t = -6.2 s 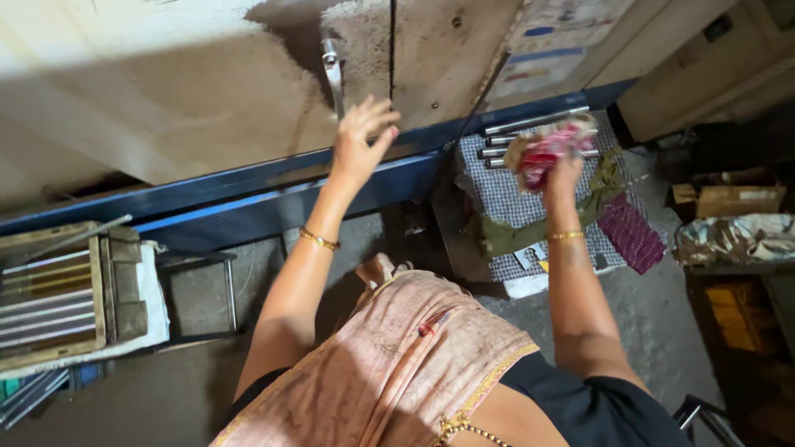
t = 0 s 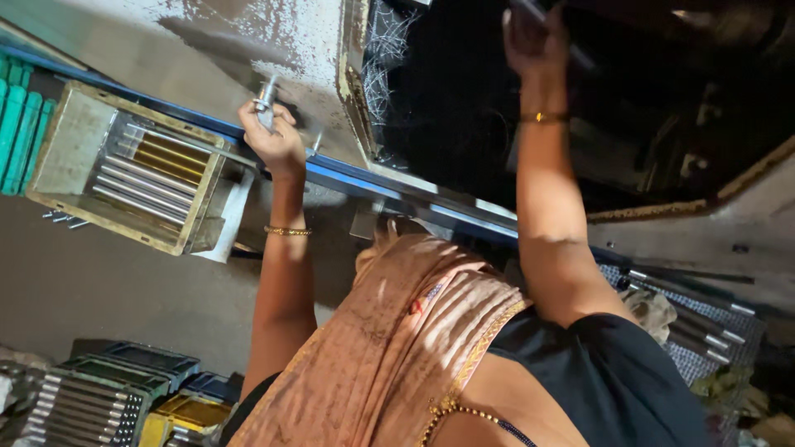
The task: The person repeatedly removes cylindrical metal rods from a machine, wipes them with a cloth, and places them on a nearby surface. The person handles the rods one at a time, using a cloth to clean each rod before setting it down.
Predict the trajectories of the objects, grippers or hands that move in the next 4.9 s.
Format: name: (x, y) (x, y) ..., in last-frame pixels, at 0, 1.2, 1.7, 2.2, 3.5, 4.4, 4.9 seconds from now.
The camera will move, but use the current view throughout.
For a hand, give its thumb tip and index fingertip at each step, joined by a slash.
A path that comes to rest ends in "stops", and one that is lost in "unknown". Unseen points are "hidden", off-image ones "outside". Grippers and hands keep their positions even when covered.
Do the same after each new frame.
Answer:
pink and beige cloth: (648, 310) (648, 310) (648, 310) (648, 310) outside (621, 372) (621, 372)
shiny silver metal rod: (549, 27) (513, 377) (605, 444) outside (662, 425) stops
dark metal rod with shiny ends: (681, 339) (681, 339) (681, 339) (681, 339) (681, 339) (681, 339) outside
sliding machine door with metal handle: (217, 56) hidden hidden (500, 342) (333, 157) stops

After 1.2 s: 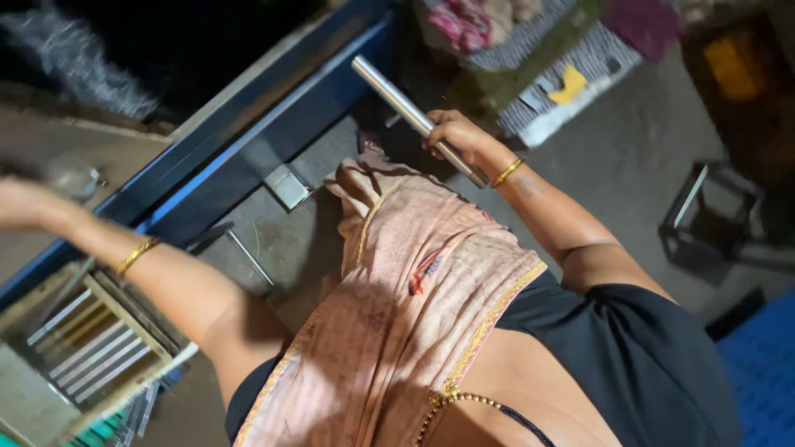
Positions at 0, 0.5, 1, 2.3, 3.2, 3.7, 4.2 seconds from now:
pink and beige cloth: (482, 21) (482, 21) (482, 21) outside (486, 9) stops
shiny silver metal rod: (419, 120) (530, 73) (575, 30) (552, 2) stops
sliding machine door with metal handle: hidden hidden (82, 13) (24, 144) stops
right hand: (426, 139)/(416, 127) (544, 51)/(547, 49) outside outside outside outside outside

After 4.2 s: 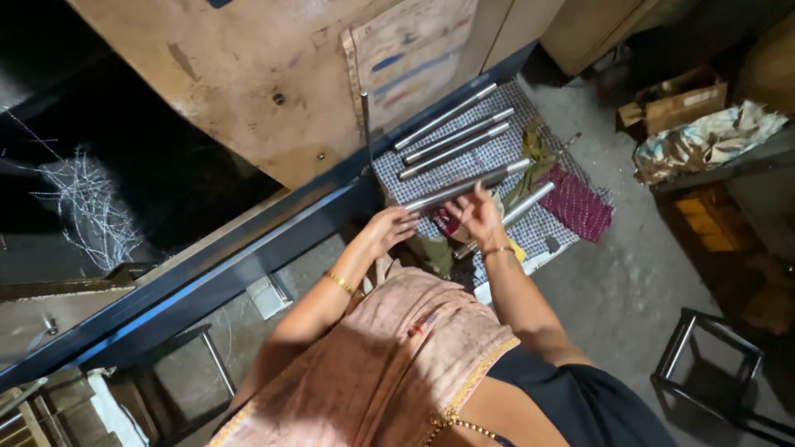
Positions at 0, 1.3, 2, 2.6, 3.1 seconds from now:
dark metal rod with shiny ends: (467, 186) (157, 413) outside outside outside
sliding machine door with metal handle: (43, 320) (43, 320) outside outside outside
left hand: (409, 203)/(415, 203) outside outside outside outside
right hand: (476, 173)/(464, 173) outside outside outside outside

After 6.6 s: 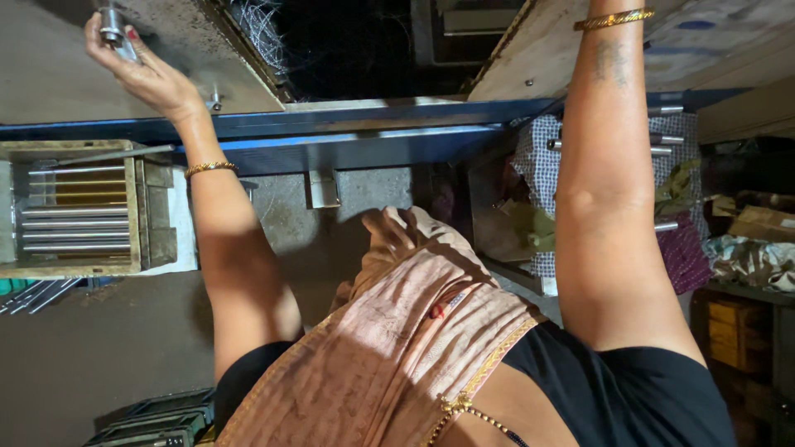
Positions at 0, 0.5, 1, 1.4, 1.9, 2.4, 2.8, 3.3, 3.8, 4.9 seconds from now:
sliding machine door with metal handle: (87, 68) (63, 50) (58, 41) (65, 43) (45, 9) (54, 14) (46, 1) outside (55, 13) (108, 13)
left hand: (119, 17)/(82, 2) (114, 15)/(80, 1) (114, 7)/outside (118, 6)/outside outside outside outside outside outside outside

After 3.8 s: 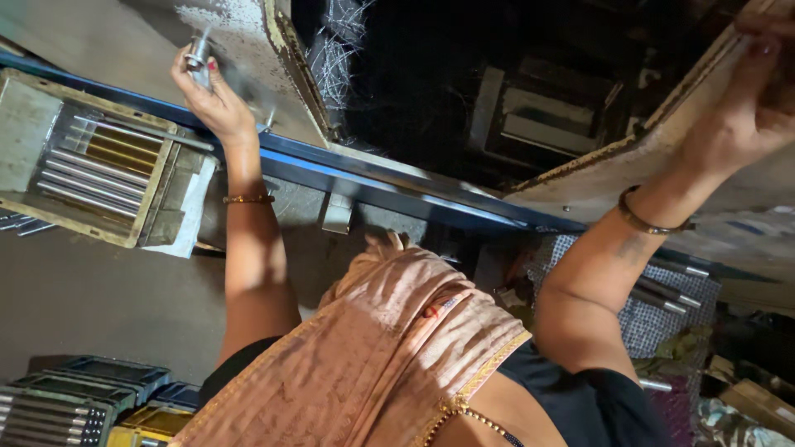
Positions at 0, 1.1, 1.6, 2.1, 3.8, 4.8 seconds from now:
sliding machine door with metal handle: (149, 50) (170, 33) (199, 46) (280, 61) (371, 113) (371, 113)
left hand: (209, 60)/(190, 48) (230, 80)/(188, 64) (293, 104)/(274, 96) (399, 137)/(386, 126) (495, 289)/(487, 231) (521, 414)/(548, 421)
right hand: (769, 41)/(755, 31) outside outside (706, 174)/outside unknown

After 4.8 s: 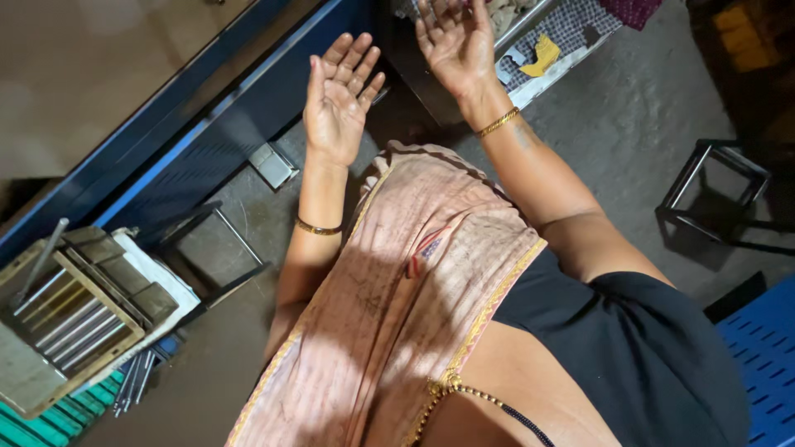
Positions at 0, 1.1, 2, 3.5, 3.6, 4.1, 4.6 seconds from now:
pink and beige cloth: (499, 12) outside outside (459, 4) (435, 13) (417, 15) (419, 29)
shiny silver metal rod: (519, 27) (519, 27) (519, 27) (519, 27) outside outside outside
left hand: (314, 58)/(349, 39) outside outside outside outside outside outside

